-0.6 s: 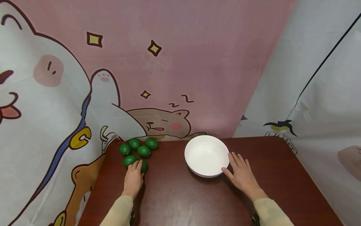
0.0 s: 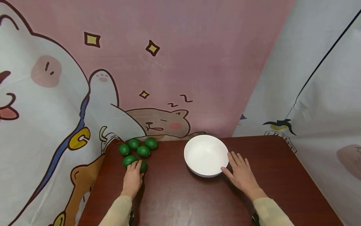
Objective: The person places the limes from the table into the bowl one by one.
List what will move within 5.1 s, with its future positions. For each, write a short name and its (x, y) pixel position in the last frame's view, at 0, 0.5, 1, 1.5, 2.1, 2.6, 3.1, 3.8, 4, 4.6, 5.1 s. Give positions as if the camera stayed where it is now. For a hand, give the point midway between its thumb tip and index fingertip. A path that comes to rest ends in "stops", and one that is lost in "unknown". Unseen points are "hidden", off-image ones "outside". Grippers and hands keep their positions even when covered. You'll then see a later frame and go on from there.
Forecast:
green lime: (142, 166) (142, 167) (141, 167) (144, 166) (151, 163) (156, 161) (161, 158) (168, 156) (170, 156) (178, 155) (183, 156)
left hand: (146, 167) (146, 167) (146, 168) (148, 166) (156, 163) (160, 161) (165, 158) (172, 156) (175, 156) (182, 155) (188, 155)

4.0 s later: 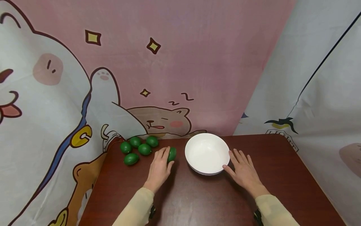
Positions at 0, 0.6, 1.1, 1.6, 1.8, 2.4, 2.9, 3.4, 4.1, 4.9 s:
green lime: (171, 154) (179, 153) (184, 154) (189, 154) (191, 154) (198, 157) (201, 160) (201, 163) stops
left hand: (176, 154) (183, 153) (189, 154) (193, 153) (196, 153) (202, 156) (205, 160) (205, 161) (205, 158) (189, 156)

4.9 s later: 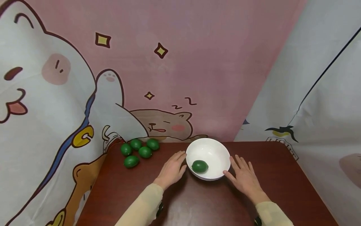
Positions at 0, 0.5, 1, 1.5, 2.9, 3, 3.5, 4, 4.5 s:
left hand: (190, 160) (184, 158) (173, 157) (164, 159) (141, 160) (140, 160) (137, 160) stops

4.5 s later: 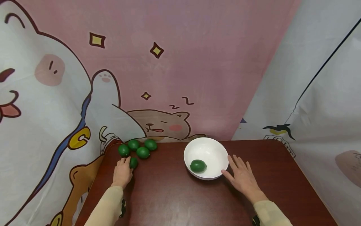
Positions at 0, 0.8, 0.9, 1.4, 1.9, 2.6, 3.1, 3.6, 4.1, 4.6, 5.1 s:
green lime: (132, 163) (135, 164) (135, 164) (138, 166) (140, 167) (145, 168) (151, 163) (156, 159) (161, 157) (165, 156) (170, 155)
left hand: (134, 163) (137, 165) (138, 165) (140, 167) (142, 168) (147, 167) (154, 162) (159, 159) (164, 157) (169, 155) (173, 155)

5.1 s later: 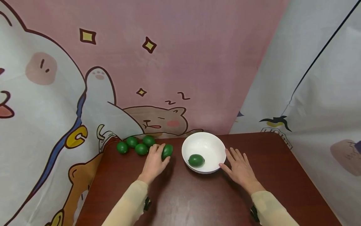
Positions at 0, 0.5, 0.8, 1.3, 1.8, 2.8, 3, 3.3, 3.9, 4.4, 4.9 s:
green lime: (167, 151) (172, 151) (176, 151) (183, 152) (189, 155) (197, 158) (198, 158) (201, 159) (204, 162) stops
left hand: (171, 151) (176, 150) (181, 150) (188, 152) (193, 154) (202, 158) (203, 158) (206, 159) (209, 162) (210, 163) (211, 164)

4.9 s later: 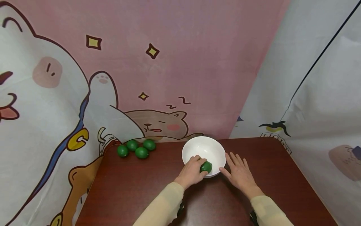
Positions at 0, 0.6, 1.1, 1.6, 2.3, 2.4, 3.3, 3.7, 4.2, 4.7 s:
left hand: (211, 167) (212, 168) (212, 169) (210, 170) (209, 167) (209, 166) (201, 164) (194, 163) (185, 164) (176, 164)

